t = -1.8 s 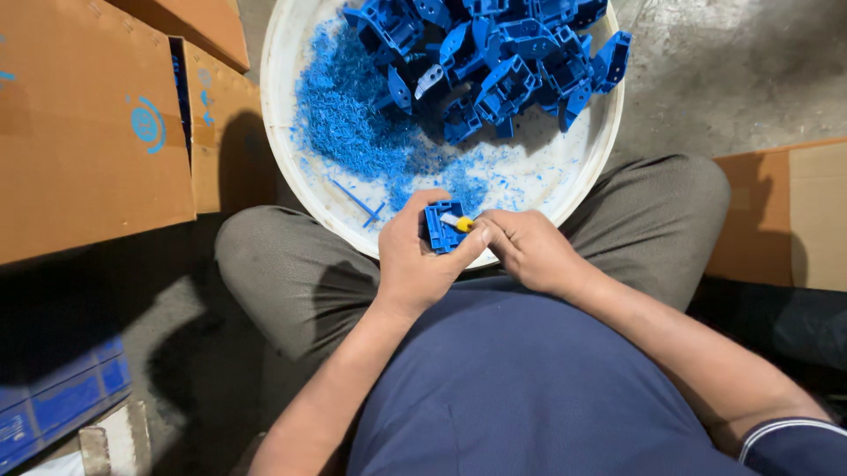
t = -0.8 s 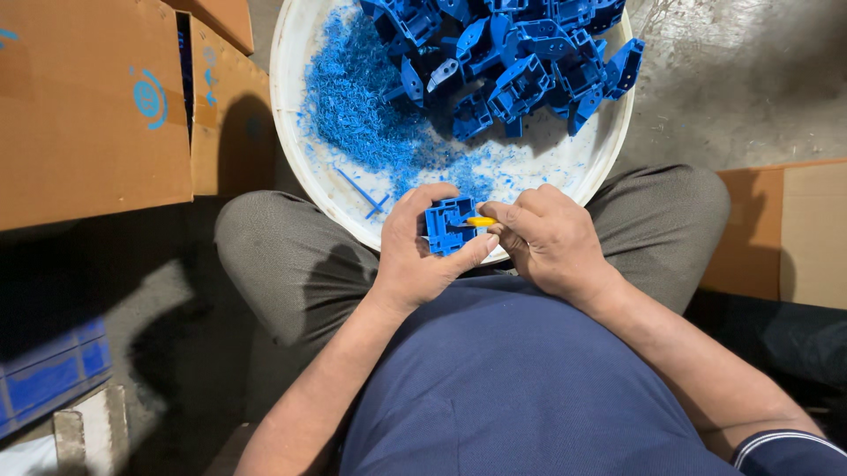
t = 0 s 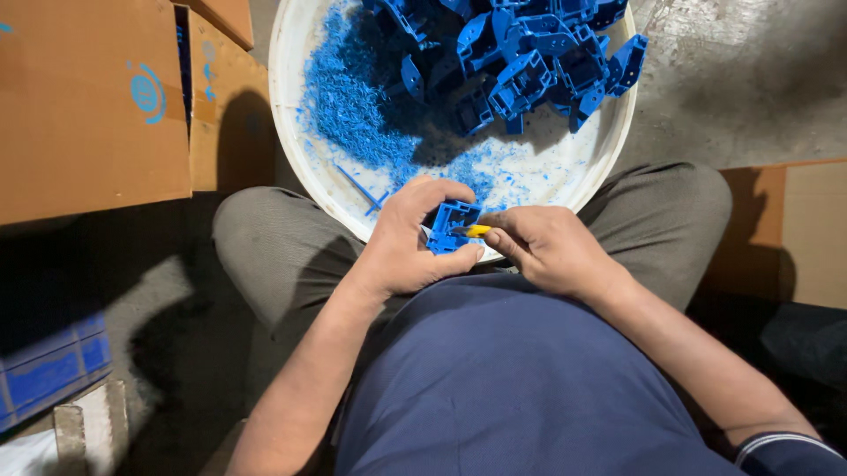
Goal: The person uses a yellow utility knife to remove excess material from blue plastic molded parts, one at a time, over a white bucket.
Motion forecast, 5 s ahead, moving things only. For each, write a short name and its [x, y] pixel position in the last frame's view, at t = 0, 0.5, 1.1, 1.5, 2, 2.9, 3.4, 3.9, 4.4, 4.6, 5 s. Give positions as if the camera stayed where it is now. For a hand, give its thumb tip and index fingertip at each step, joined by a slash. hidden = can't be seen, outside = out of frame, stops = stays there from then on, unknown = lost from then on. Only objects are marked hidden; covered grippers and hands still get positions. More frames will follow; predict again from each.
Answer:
yellow utility knife: [476, 230] [476, 233] [475, 234] [482, 226] [477, 232] [477, 231] [517, 191] [515, 173] [511, 172] [498, 182] [498, 181]
blue plastic molded part: [453, 226] [451, 228] [451, 230] [451, 221] [452, 225] [446, 226] [424, 190] [464, 195] [465, 206] [456, 217] [430, 209]
left hand: [474, 250]/[468, 202] [476, 256]/[468, 203] [483, 248]/[469, 205] [483, 247]/[466, 196] [479, 251]/[469, 198] [478, 260]/[464, 202] [465, 221]/[432, 175] [479, 221]/[454, 188] [486, 227]/[460, 193] [482, 239]/[447, 183] [436, 220]/[416, 185]
right hand: [488, 237]/[480, 222] [487, 244]/[484, 218] [488, 245]/[486, 219] [488, 236]/[486, 218] [482, 236]/[481, 226] [489, 239]/[486, 225] [510, 208]/[505, 192] [495, 190]/[485, 185] [493, 188]/[484, 185] [489, 196]/[478, 194] [496, 195]/[479, 179]

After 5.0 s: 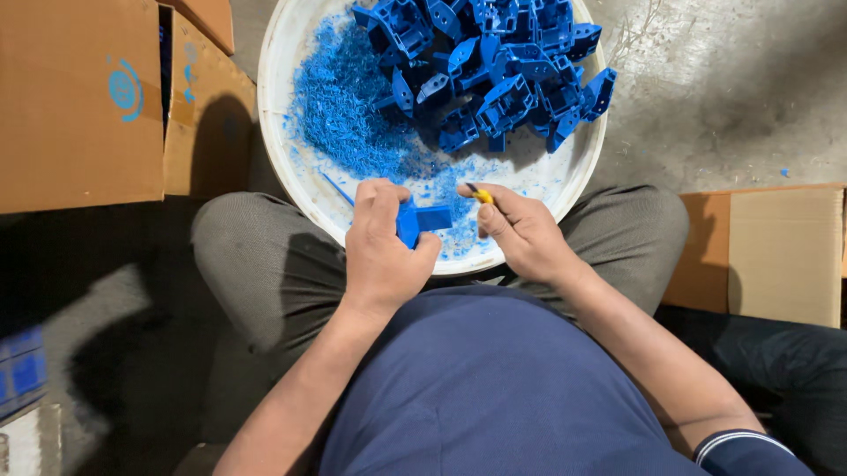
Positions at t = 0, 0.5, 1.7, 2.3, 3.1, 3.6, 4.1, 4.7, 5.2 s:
yellow utility knife: [483, 197] [467, 216] [487, 220] [494, 209] [496, 212] [533, 194] [451, 207] [535, 103] [431, 229]
blue plastic molded part: [418, 221] [421, 225] [438, 247] [444, 251] [449, 248] [374, 210] hidden hidden hidden
blue plastic molded part: [507, 106] [507, 106] [507, 106] [507, 106] [507, 106] [507, 106] [507, 106] [522, 100] [424, 232]
left hand: [423, 232]/[406, 197] [423, 234]/[413, 202] [436, 267]/[446, 230] [436, 249]/[444, 230] [439, 244]/[446, 236] [388, 220]/[371, 181] [72, 172]/[22, 155] [428, 245]/[414, 229] [403, 244]/[383, 217]
right hand: [481, 210]/[464, 195] [470, 223]/[465, 212] [462, 247]/[451, 231] [462, 232]/[456, 218] [468, 231]/[467, 215] [513, 207]/[503, 192] [440, 222]/[434, 211] [512, 107]/[528, 105] [418, 253]/[420, 240]

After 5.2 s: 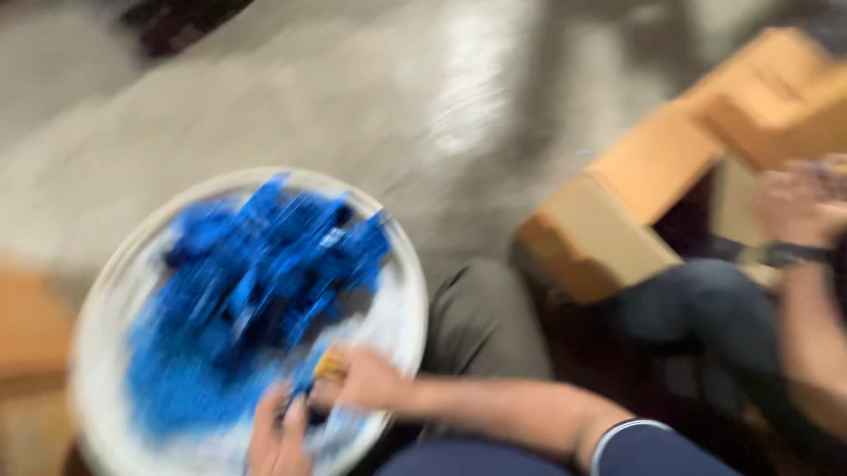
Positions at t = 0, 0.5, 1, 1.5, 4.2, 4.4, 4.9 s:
yellow utility knife: [328, 365] [323, 367] [316, 369] [308, 371] [309, 356] [312, 356] [318, 355]
blue plastic molded part: [299, 390] [286, 398] [270, 409] [246, 432] hidden [299, 351] [253, 403]
left hand: [301, 393]/[276, 373] [273, 413]/[267, 411] [264, 339]/[273, 336] [264, 343]/[264, 342] unknown

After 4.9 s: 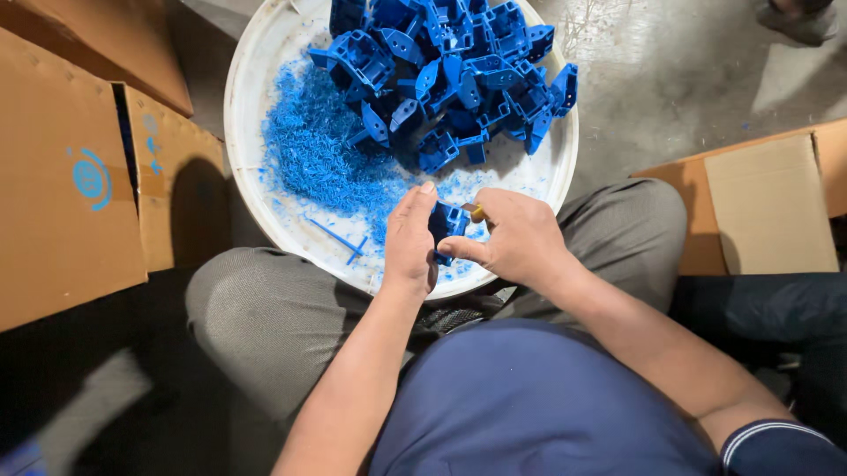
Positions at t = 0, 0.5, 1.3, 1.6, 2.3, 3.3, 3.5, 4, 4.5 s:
blue plastic molded part: [447, 229] [457, 231] [456, 231] [457, 230] [457, 231] [446, 218] [449, 219] [445, 215] [439, 204]
left hand: [428, 189]/[434, 204] [440, 190]/[444, 208] [440, 192]/[448, 205] [442, 192]/[448, 208] [443, 192]/[448, 209] [417, 188]/[427, 213] [424, 187]/[430, 213] [423, 183]/[427, 209] [431, 211]/[423, 204]
right hand: [441, 252]/[484, 219] [448, 254]/[489, 220] [445, 257]/[487, 224] [445, 258]/[487, 224] [444, 258]/[486, 224] [445, 243]/[476, 223] [442, 241]/[481, 222] [443, 242]/[469, 227] [436, 240]/[466, 222]

